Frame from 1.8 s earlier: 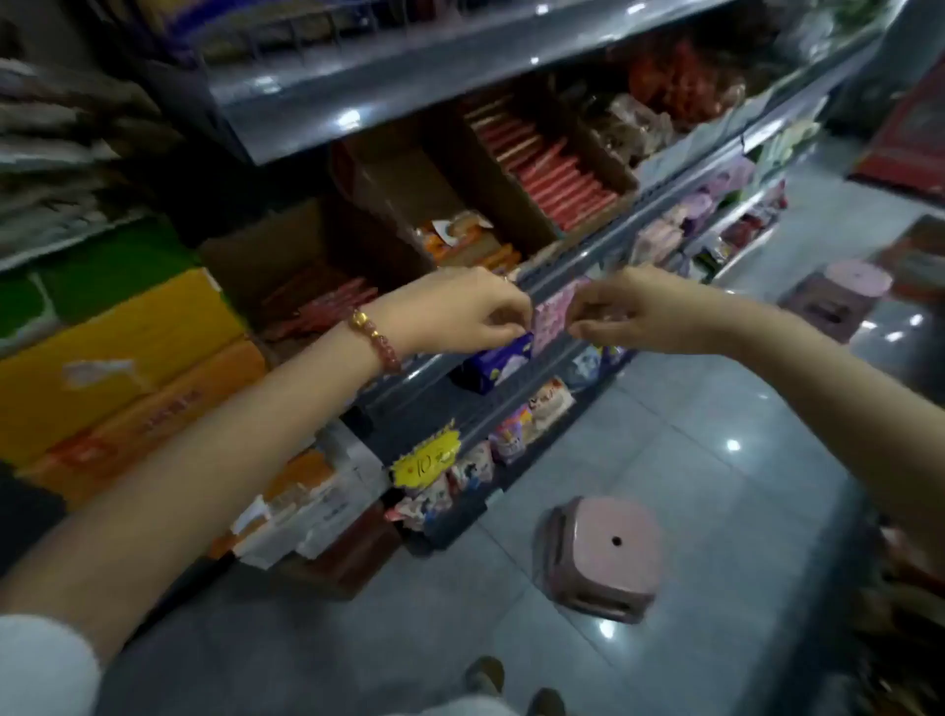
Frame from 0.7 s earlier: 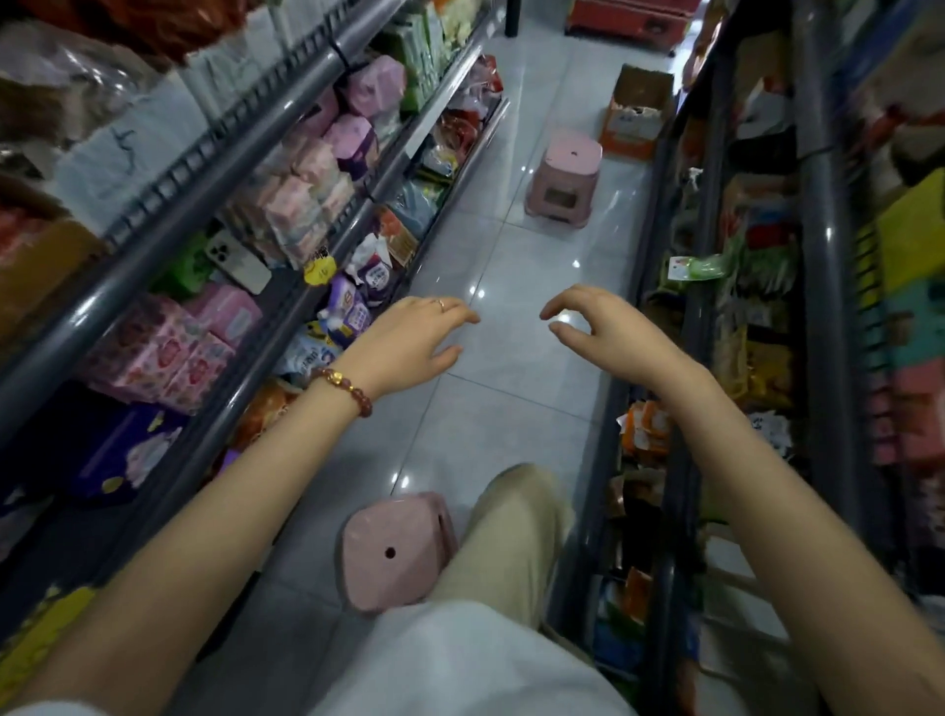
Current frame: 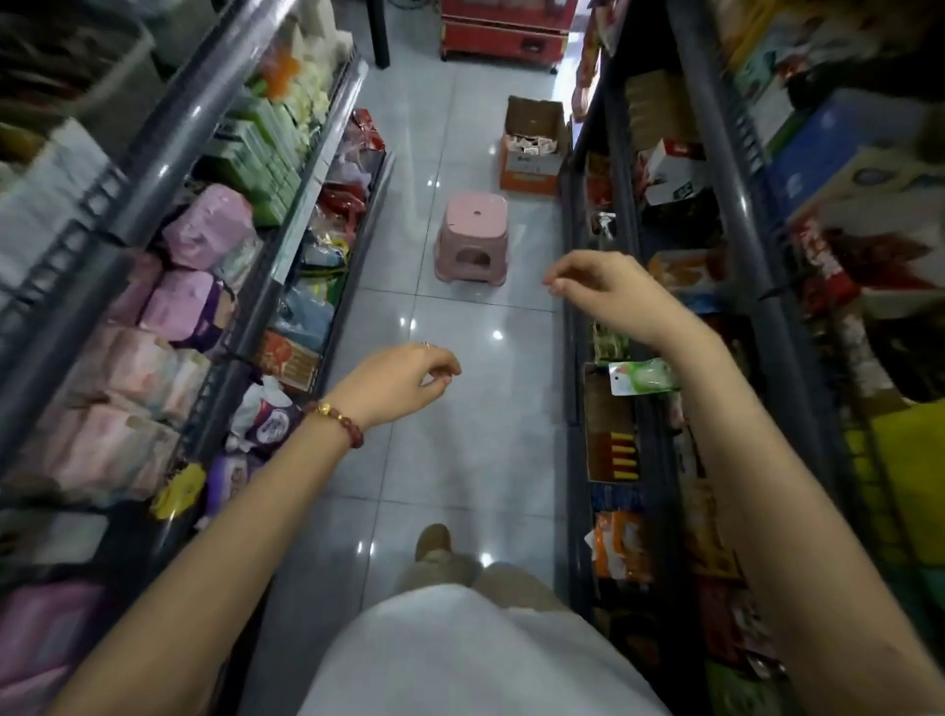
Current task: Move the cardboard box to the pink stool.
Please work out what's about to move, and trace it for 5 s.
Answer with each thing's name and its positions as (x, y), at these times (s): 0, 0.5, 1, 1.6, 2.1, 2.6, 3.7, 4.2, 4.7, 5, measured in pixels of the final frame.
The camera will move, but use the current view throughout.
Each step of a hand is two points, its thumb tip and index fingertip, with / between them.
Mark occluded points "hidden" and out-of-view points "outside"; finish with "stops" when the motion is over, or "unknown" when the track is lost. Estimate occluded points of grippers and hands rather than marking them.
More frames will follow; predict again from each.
left hand: (445, 376)/(457, 369) (496, 183)/(504, 187) (462, 59)/(470, 64) outside outside outside outside (534, 51)/(537, 58) (536, 97)/(536, 102) (537, 89)/(538, 94)
right hand: (554, 283)/(541, 284) (571, 98)/(562, 101) (518, 4)/(512, 12) outside outside outside outside (528, 95)/(529, 102) (530, 147)/(533, 155) (526, 143)/(531, 150)

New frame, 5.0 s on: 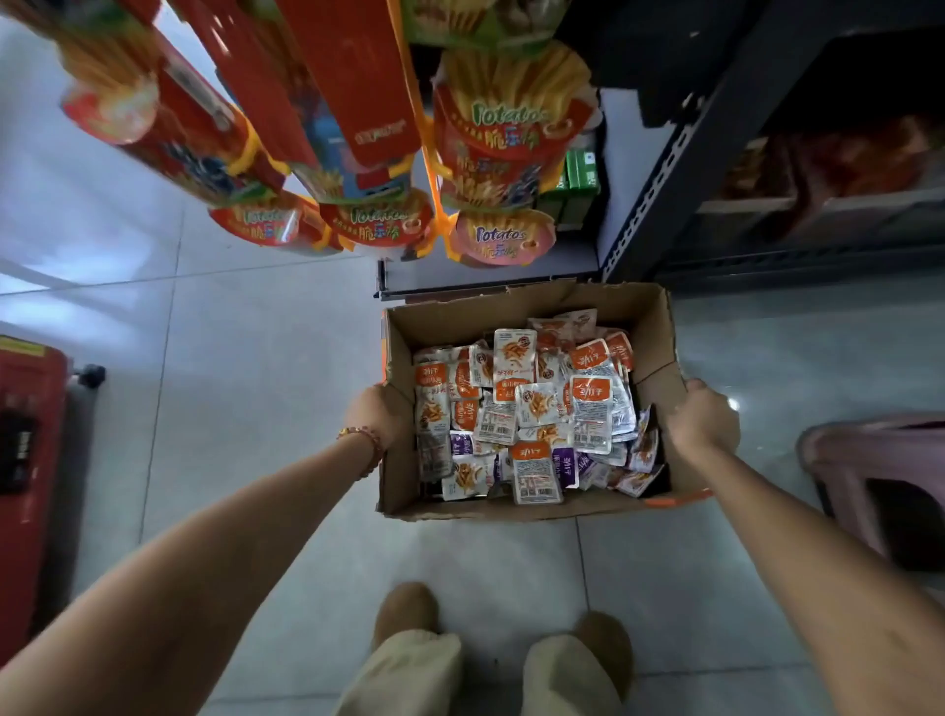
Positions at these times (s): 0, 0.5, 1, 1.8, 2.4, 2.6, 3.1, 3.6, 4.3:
open cardboard box of snacks: (534, 403) (704, 491) hidden hidden hidden hidden outside outside outside
left hand: (390, 405)/(391, 399) (205, 478)/(280, 453) unknown
right hand: (689, 409)/(690, 389) outside unknown

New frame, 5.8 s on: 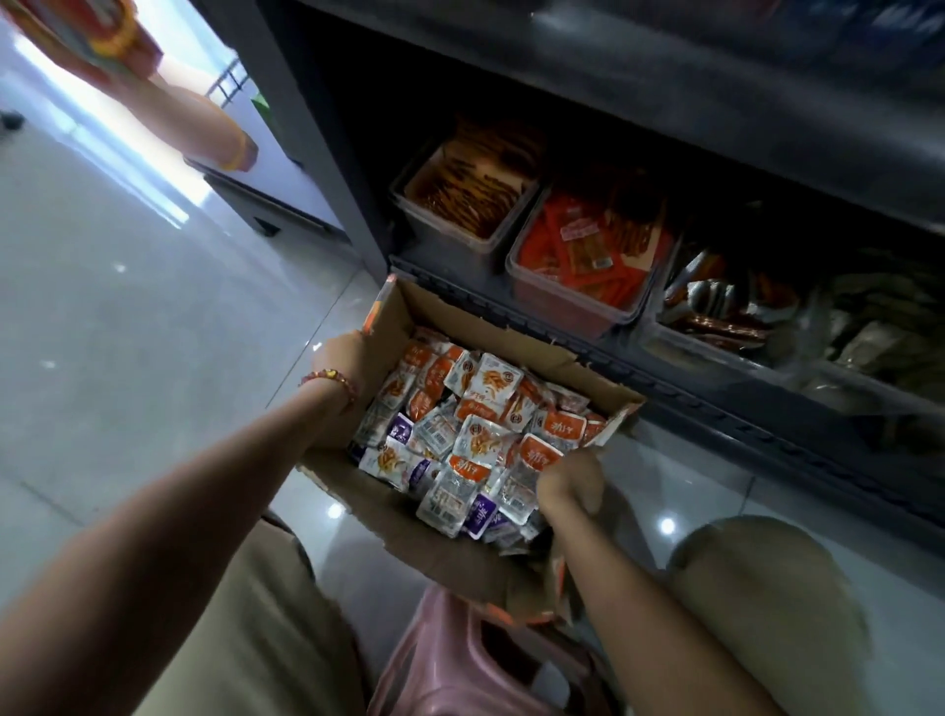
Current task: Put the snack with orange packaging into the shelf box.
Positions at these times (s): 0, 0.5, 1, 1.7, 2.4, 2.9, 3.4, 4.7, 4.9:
orange and white snack packet: (489, 388) (489, 388) (489, 388) (489, 388) (474, 364) (468, 258) outside outside outside

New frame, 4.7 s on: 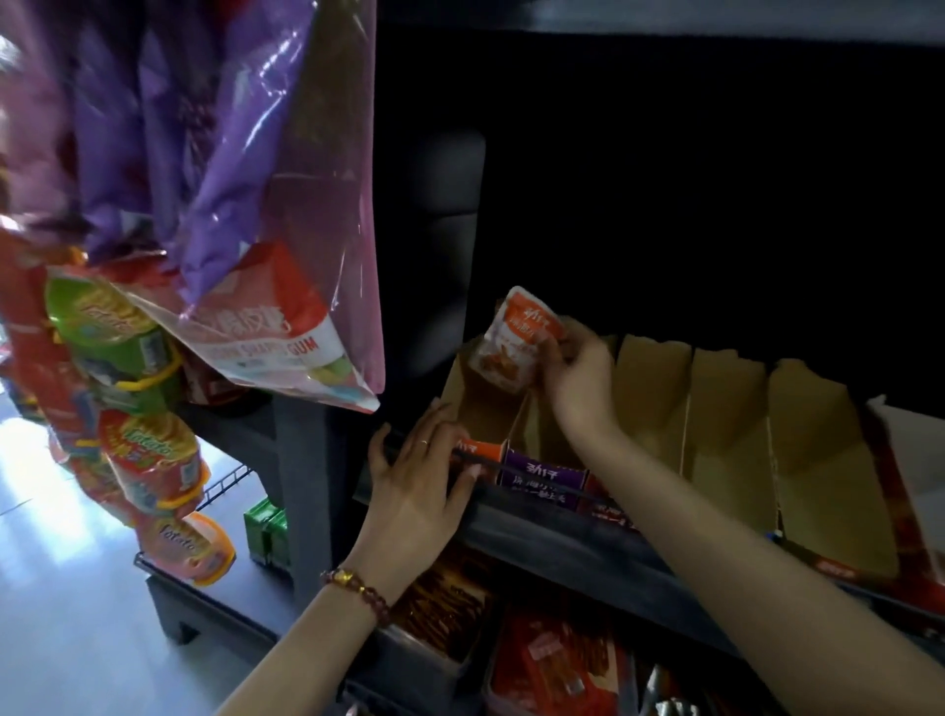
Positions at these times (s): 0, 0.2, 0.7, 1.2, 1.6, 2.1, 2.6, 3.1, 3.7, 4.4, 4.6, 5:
orange and white snack packet: (515, 340) (507, 372) (490, 368) (521, 347) (519, 347) (518, 350) (516, 347) (520, 395) stops
left hand: (471, 464)/(468, 439) (472, 471)/(470, 439) (473, 475)/(472, 437) (470, 475)/(469, 443) (469, 476)/(467, 443) (464, 474)/(467, 444) (459, 470)/(469, 430) outside outside outside outside outside
right hand: (541, 331)/(539, 319) (530, 356)/(523, 344) (521, 331)/(518, 330) (500, 376)/(517, 347) (508, 383)/(527, 356) (505, 386)/(528, 346) (493, 377)/(514, 346) (485, 689)/(465, 709) outside outside outside outside

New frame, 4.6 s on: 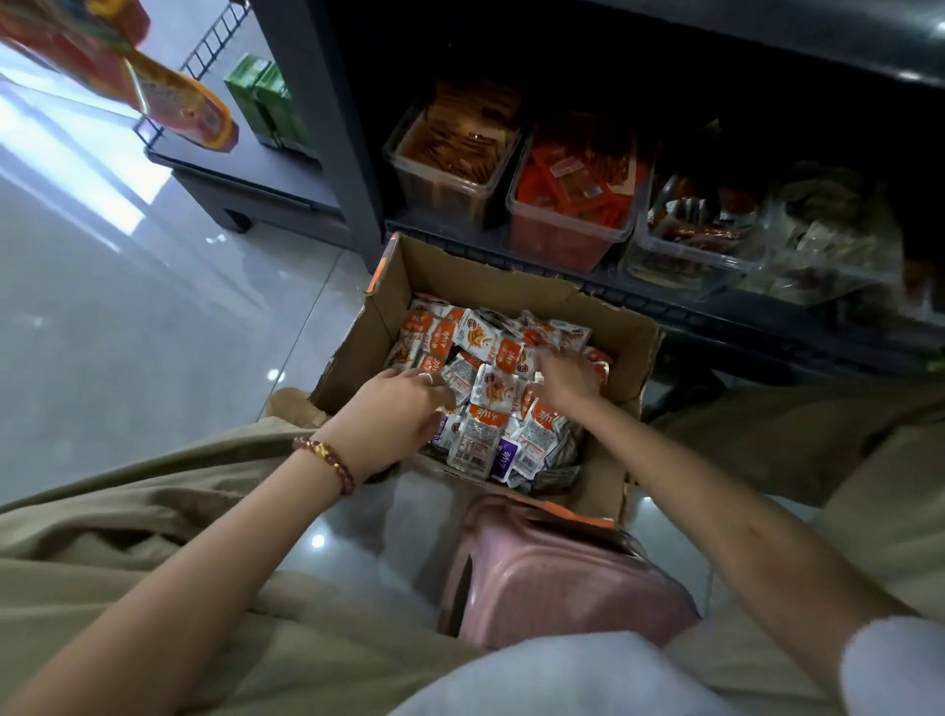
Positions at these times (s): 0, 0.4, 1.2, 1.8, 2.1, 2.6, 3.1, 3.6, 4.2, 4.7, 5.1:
orange and white snack packet: (537, 435) (537, 416) (400, 351) (406, 351) (452, 317) (467, 281) (527, 213) hidden outside outside outside
orange and white snack packet: (492, 394) (492, 394) (492, 391) (469, 372) (461, 331) (465, 305) (511, 259) outside outside outside outside
left hand: (444, 406)/(460, 395) (435, 408)/(448, 396) (380, 357)/(384, 332) (412, 368)/(432, 352) (461, 328)/(467, 362) (471, 300)/(480, 281) (513, 261)/(510, 205) outside outside outside outside
right hand: (540, 380)/(540, 363) (550, 411)/(547, 408) (483, 396)/(491, 405) (478, 405)/(466, 402) (435, 402)/(438, 309) (494, 263)/(521, 194) (549, 191)/(555, 162) outside outside outside outside

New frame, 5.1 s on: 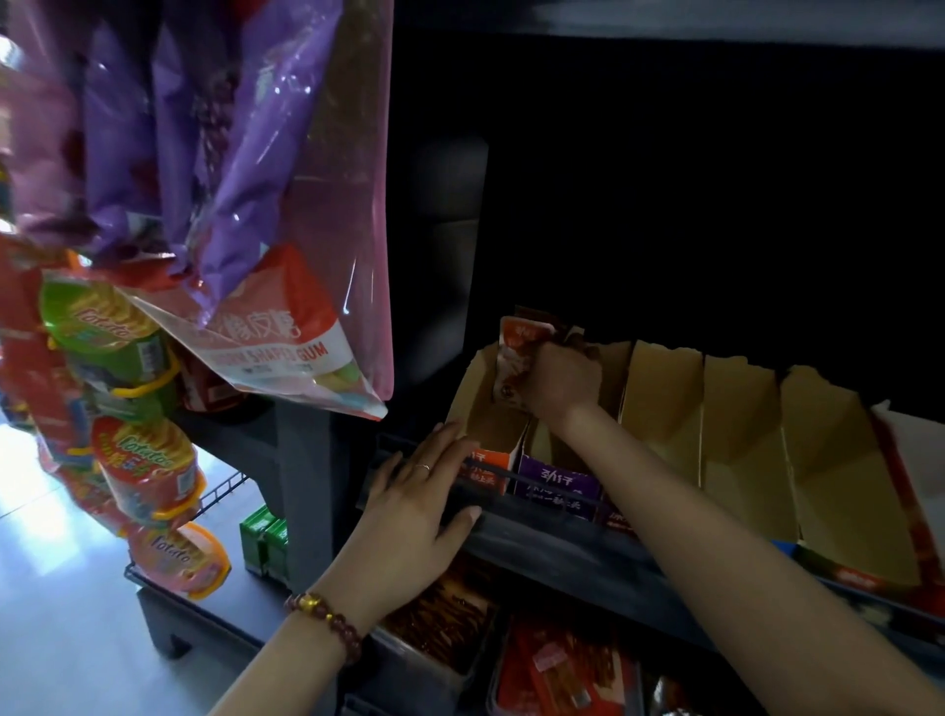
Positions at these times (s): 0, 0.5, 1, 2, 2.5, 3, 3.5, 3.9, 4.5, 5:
orange and white snack packet: (518, 359) (526, 357) (527, 357) (531, 402) hidden hidden hidden hidden hidden hidden
orange and white snack packet: (518, 359) (526, 357) (527, 357) (531, 402) hidden hidden hidden hidden hidden hidden
left hand: (473, 508)/(480, 433) (472, 505)/(476, 436) (468, 504)/(477, 434) outside/(479, 685) outside outside outside outside outside outside
right hand: (519, 358)/(529, 363) (513, 377)/(536, 349) (517, 384)/(533, 354) (523, 656)/(500, 652) outside outside outside outside outside outside

